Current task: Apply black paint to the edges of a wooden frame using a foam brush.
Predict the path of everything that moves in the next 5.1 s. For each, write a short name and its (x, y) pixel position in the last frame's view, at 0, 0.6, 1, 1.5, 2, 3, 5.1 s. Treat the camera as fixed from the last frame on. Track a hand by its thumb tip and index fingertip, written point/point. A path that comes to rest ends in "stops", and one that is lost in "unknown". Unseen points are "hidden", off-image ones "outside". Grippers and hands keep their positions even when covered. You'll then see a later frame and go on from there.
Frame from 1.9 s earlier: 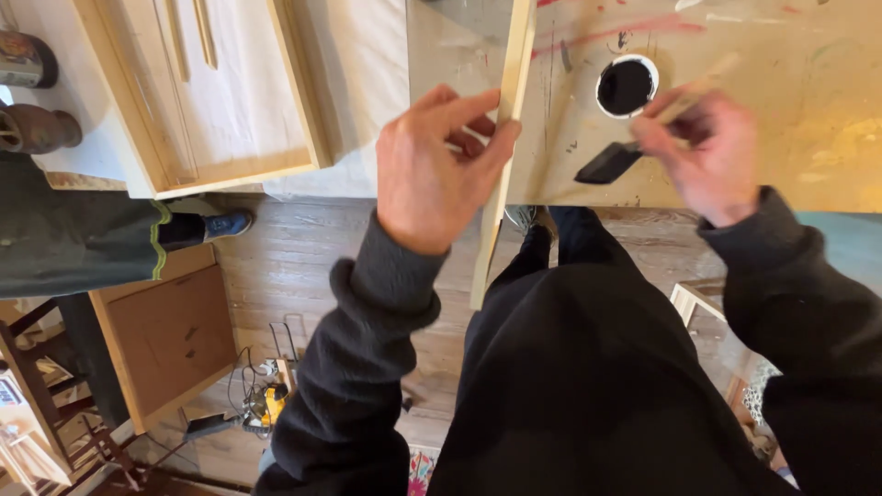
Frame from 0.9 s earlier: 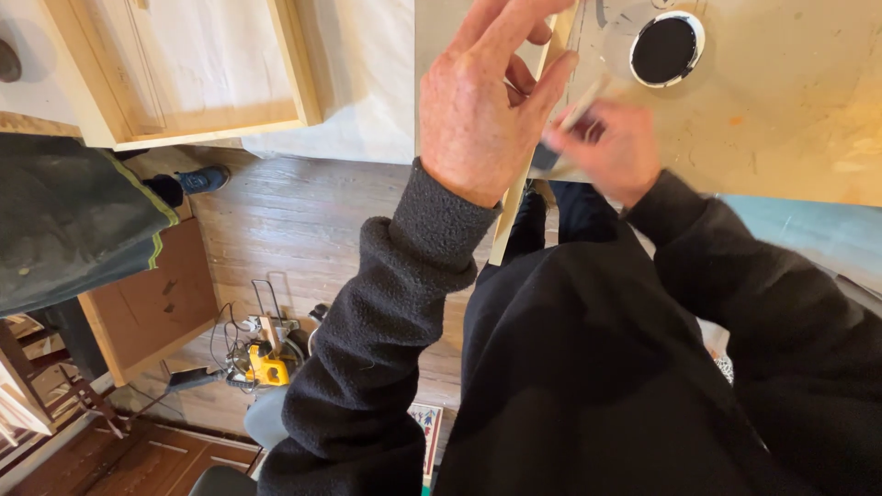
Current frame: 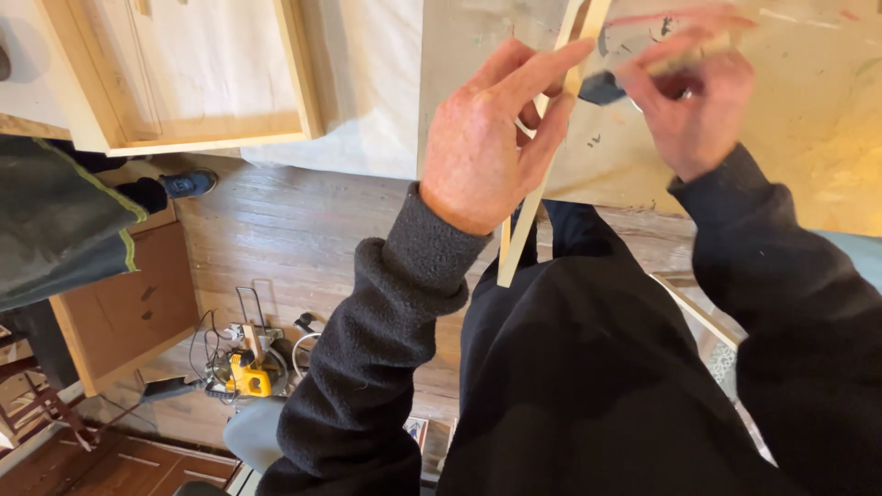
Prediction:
thin wooden frame: (557, 117) (565, 103) (566, 101) (568, 99) (566, 104) (560, 116) (566, 110)
foam brush with wooden handle: (645, 70) (598, 74) (594, 65) (587, 75) (593, 78) (569, 141) hidden
left hand: (566, 93)/(585, 42) (565, 106)/(589, 43) (568, 101)/(593, 38) (568, 107)/(587, 43) (565, 111)/(586, 45) (567, 109)/(591, 44) (512, 242)/(518, 227)
right hand: (626, 71)/(641, 72) (602, 93)/(595, 67) (595, 88)/(596, 72) (590, 99)/(594, 91) (586, 119)/(586, 106) (582, 158)/(573, 143) outside

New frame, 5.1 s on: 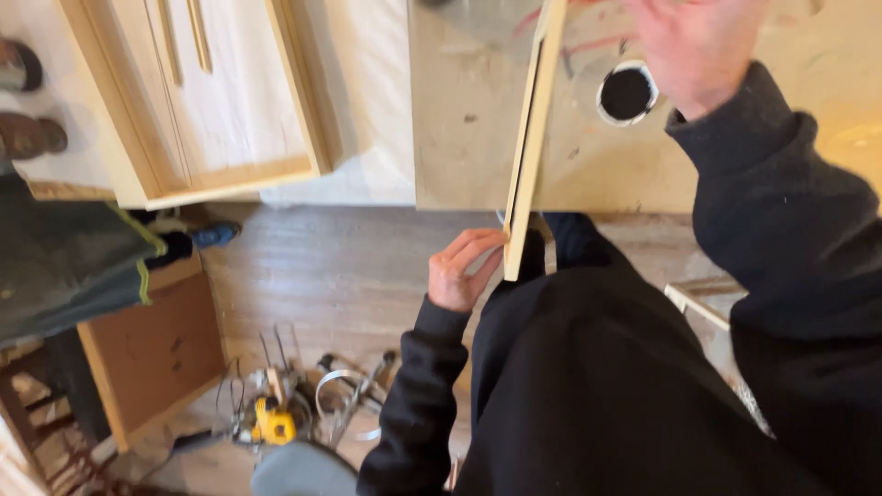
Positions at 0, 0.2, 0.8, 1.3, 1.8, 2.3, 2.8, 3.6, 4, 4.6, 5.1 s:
thin wooden frame: (533, 124) (540, 89) (511, 161) (524, 170) (520, 171) (517, 168) (518, 162) (528, 157) (528, 162) stops
foam brush with wooden handle: hidden outside (573, 146) (552, 188) (550, 170) (522, 195) (564, 143) (534, 126) (535, 124) (533, 153) (543, 251)
left hand: (502, 249)/(505, 233) (508, 238)/(510, 216) (497, 215)/(495, 158) (509, 222)/(511, 169) (503, 223)/(506, 171) (503, 220)/(507, 170) (504, 222)/(507, 169) (512, 218)/(513, 163) stops
right hand: outside outside (567, 151)/(567, 148) (530, 192)/(527, 180) (524, 188)/(524, 177) (526, 192)/(525, 179) (559, 145)/(566, 135) (540, 146)/(532, 130) (543, 151)/(533, 135) (553, 183)/(537, 166) (547, 232)/(525, 217)

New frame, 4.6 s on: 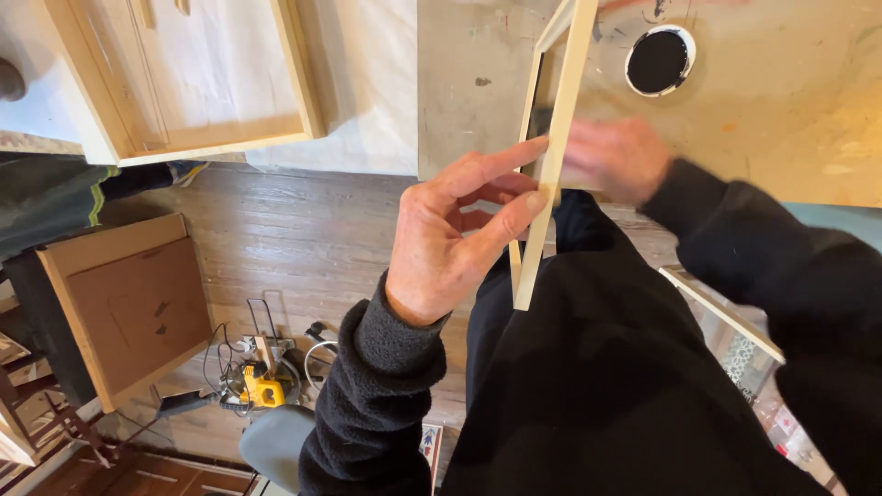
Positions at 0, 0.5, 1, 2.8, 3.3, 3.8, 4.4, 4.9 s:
thin wooden frame: (555, 141) (551, 141) (547, 147) (551, 146) (534, 135) (512, 147) stops
foam brush with wooden handle: (546, 127) (549, 234) (563, 220) hidden (718, 67) (553, 161) (526, 185) (540, 132)
left hand: (536, 201)/(539, 143) (532, 200)/(534, 141) (531, 205)/(533, 143) (510, 253)/(513, 237) (509, 213)/(511, 187) (497, 187)/(499, 158) (493, 187)/(495, 155) (490, 190)/(494, 156)
right hand: (565, 161)/(550, 142) (555, 214)/(533, 196) (556, 211)/(546, 188) unknown

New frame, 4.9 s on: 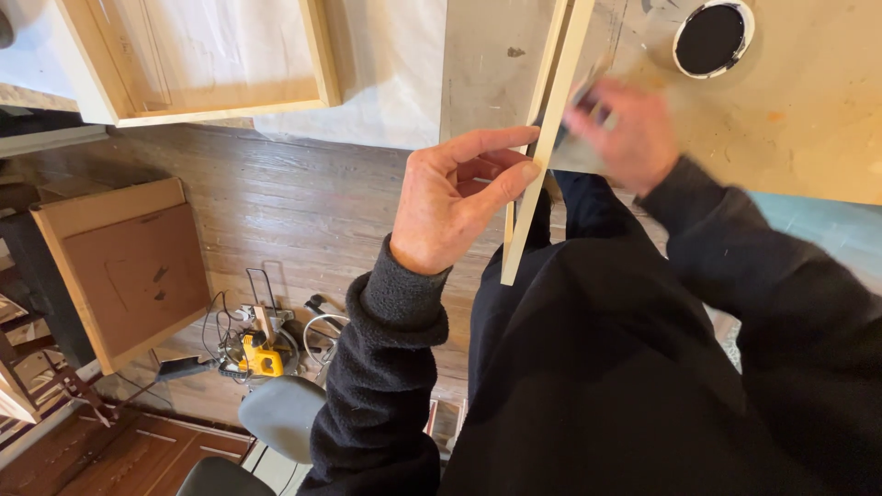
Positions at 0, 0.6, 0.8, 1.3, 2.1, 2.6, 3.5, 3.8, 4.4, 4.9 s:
thin wooden frame: (549, 124) (555, 109) (553, 114) (552, 115) (553, 117) (554, 115) (553, 117) (548, 119) (556, 115) (578, 111)
foam brush with wooden handle: (573, 110) (593, 50) (586, 54) (580, 85) (593, 59) (579, 96) (575, 114) (571, 190) (678, 46) outside
left hand: (526, 172)/(532, 135) (531, 170)/(537, 132) (531, 171)/(537, 134) (530, 173)/(535, 132) (532, 168)/(535, 130) (532, 168)/(536, 130) (532, 165)/(538, 129) (532, 168)/(537, 127) (537, 167)/(543, 130) (557, 157)/(561, 123)
right hand: (566, 121)/(569, 109) (604, 69)/(595, 48) (594, 70)/(589, 53) (594, 88)/(581, 71) (603, 64)/(596, 43) (589, 107)/(573, 93) (584, 149)/(563, 132) (570, 200)/(554, 180) (686, 73)/(680, 63) (604, 25)/outside

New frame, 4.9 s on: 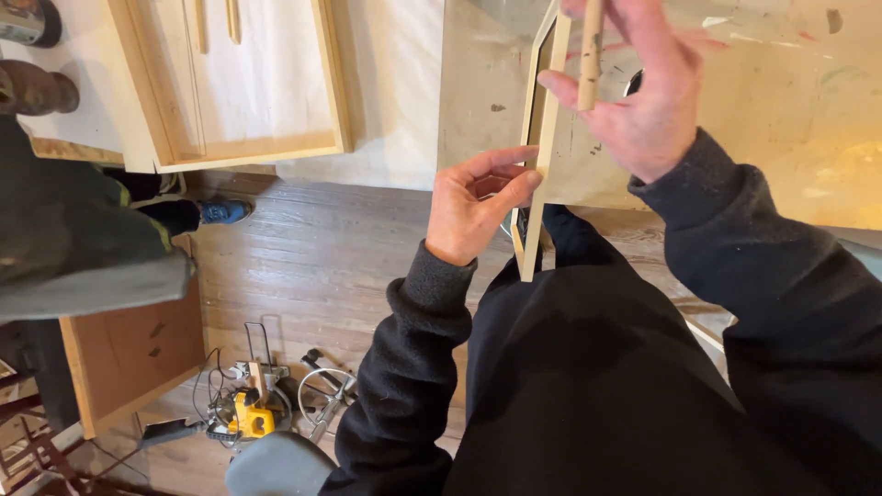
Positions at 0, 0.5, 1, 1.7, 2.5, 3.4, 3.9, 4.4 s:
thin wooden frame: (543, 138) (540, 152) (546, 139) (545, 150) (551, 155) stops
foam brush with wooden handle: (591, 48) (583, 63) (730, 81) (715, 71) (733, 98) (610, 229) (602, 233) (596, 232)
left hand: (532, 179)/(533, 153) (517, 268)/(521, 250) (521, 265)/(522, 253) (521, 264)/(521, 252) (524, 266)/(524, 253) stops
right hand: (554, 74)/outside (557, 87)/(588, 32) (731, 85)/(741, 85) (712, 77)/(722, 78) (740, 99)/(745, 97) (591, 254)/(592, 235) (587, 257)/(583, 238) (589, 251)/(585, 232)

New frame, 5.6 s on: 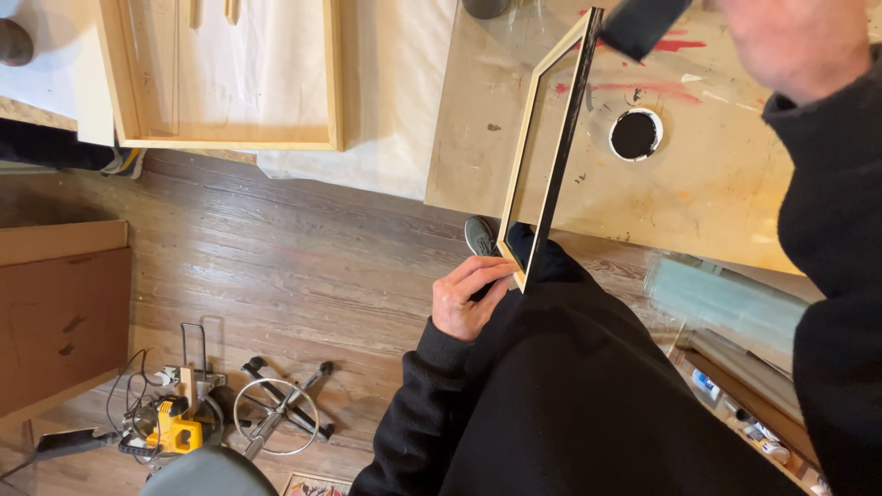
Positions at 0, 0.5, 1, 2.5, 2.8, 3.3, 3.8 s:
foam brush with wooden handle: (661, 11) (661, 6) outside (626, 141) (614, 324) (634, 301) (663, 249)
left hand: (509, 277)/(510, 264) (510, 276)/(512, 263) (507, 276)/(511, 263) (523, 273)/(525, 259) (528, 268)/(529, 256) stops

